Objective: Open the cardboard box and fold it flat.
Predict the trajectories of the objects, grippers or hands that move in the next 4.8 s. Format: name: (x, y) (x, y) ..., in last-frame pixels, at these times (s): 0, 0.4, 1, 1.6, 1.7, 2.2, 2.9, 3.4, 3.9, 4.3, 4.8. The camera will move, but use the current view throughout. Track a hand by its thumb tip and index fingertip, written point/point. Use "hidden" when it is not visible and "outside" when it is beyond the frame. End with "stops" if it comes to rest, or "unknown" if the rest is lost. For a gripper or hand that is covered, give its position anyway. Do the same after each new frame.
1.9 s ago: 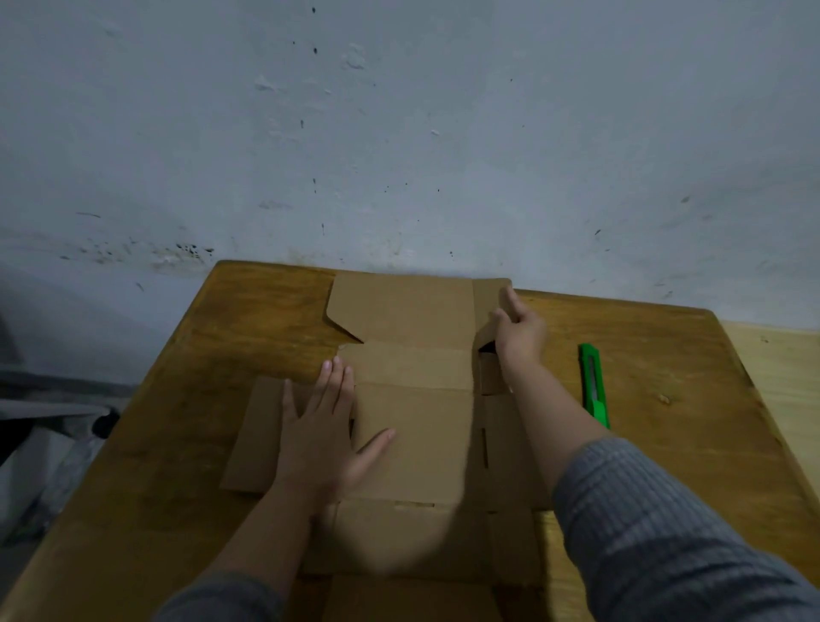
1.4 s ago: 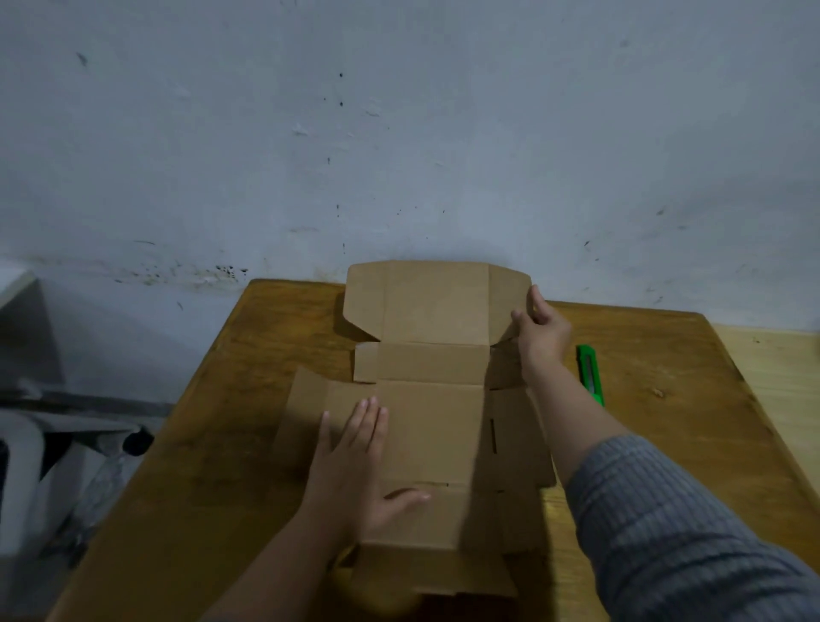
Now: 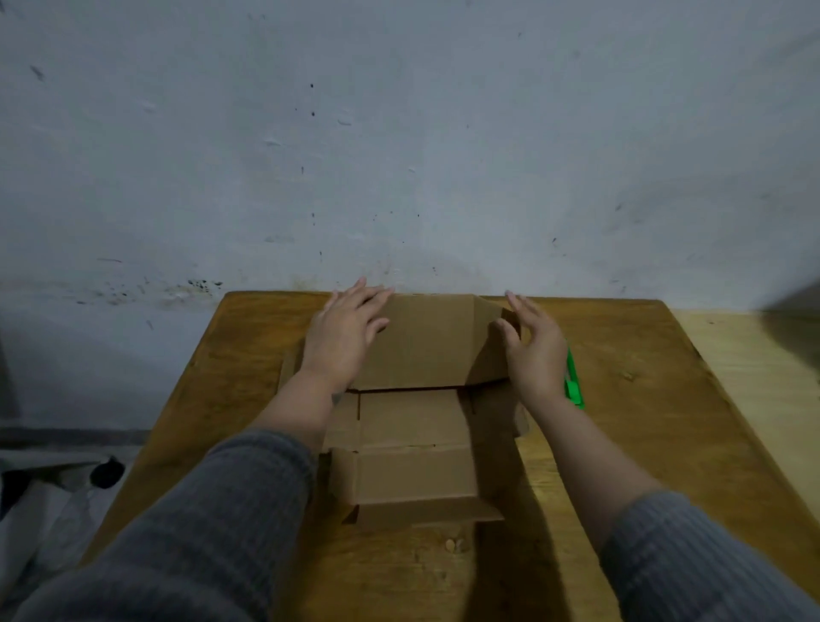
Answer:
brown cardboard box: (416, 400) (411, 422) (407, 445) (413, 442) (410, 437) (416, 445) (409, 439) (413, 438) (409, 439) (398, 444) (384, 446)
left hand: (382, 315)/(388, 285) (383, 347)/(395, 335) (391, 490)/(399, 455) (403, 440)/(393, 403) (403, 441)/(393, 403) (409, 448)/(392, 414) (409, 457)/(392, 415) (421, 469)/(390, 415) stops
right hand: (501, 320)/(510, 292) (470, 340)/(467, 331) (478, 467)/(469, 440) (493, 469)/(478, 443) (504, 457)/(487, 431) (522, 506)/(517, 476) (510, 455)/(519, 423) (528, 424)/(531, 402) (499, 425)/(500, 399) (482, 448)/(468, 410) (461, 458)/(448, 426)

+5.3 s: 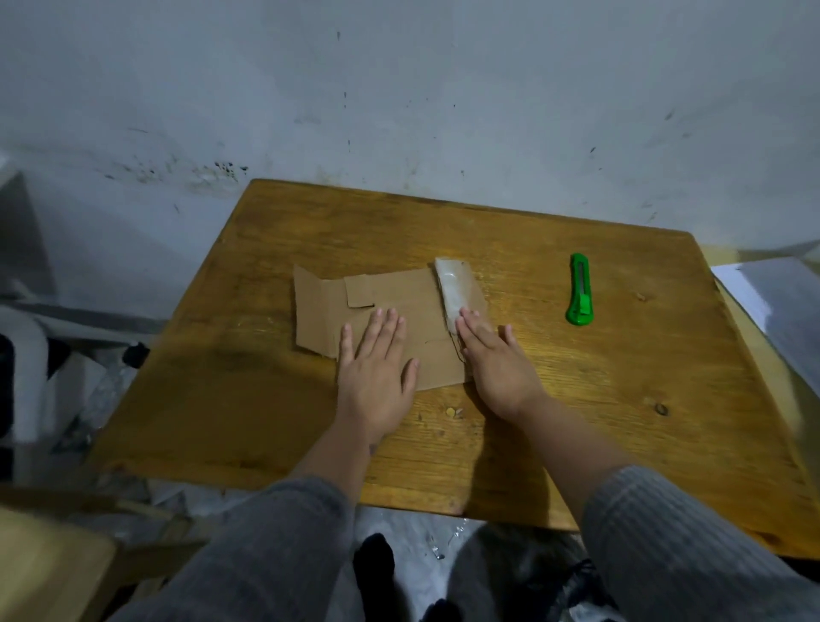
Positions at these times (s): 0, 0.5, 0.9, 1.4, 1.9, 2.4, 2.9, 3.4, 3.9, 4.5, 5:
brown cardboard box: (397, 326) (401, 330) (400, 332) (406, 331) (428, 323) stops
left hand: (416, 354)/(400, 313) (314, 353)/(262, 325) (314, 338)/(280, 302) (325, 322)/(341, 346) (423, 314)/(417, 283) (430, 330)/(417, 290) (433, 323)/(421, 297) (446, 338)/(432, 304) (430, 318)/(418, 283) stops
right hand: (471, 348)/(461, 310) (469, 353)/(462, 318) (467, 349)/(463, 314) (467, 347)/(464, 313) (464, 350)/(456, 323) (465, 350)/(464, 317) (463, 351)/(463, 319) (464, 350)/(477, 299) (455, 343)/(450, 305) (450, 336)/(453, 298) (455, 331)/(452, 298)

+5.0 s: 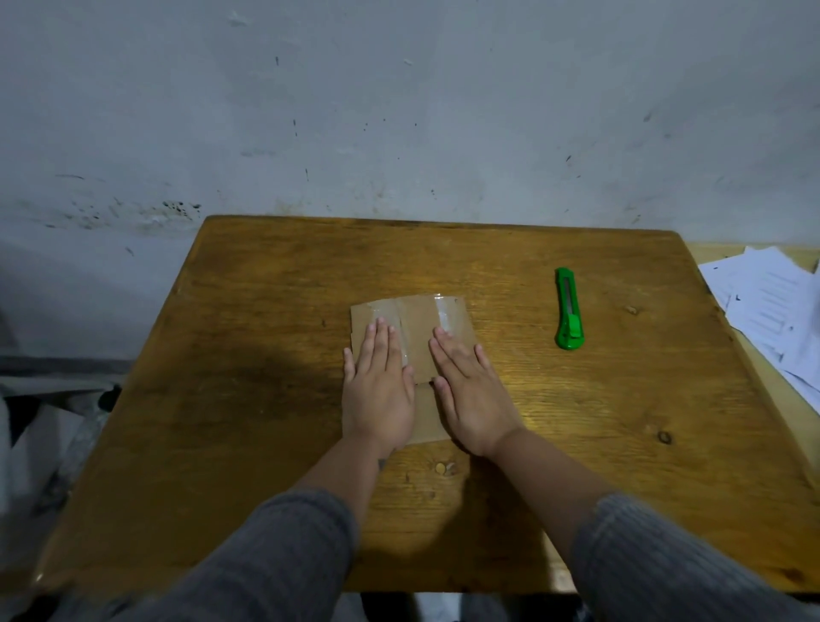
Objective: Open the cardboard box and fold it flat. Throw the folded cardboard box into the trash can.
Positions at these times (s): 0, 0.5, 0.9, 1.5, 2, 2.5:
brown cardboard box: (414, 368) (413, 366) (463, 388) outside outside outside
left hand: (405, 361)/(388, 322) (404, 361)/(372, 323) (456, 384)/(426, 328) outside outside outside
right hand: (438, 377)/(433, 336) (442, 352)/(440, 321) (500, 378)/(501, 328) outside outside outside

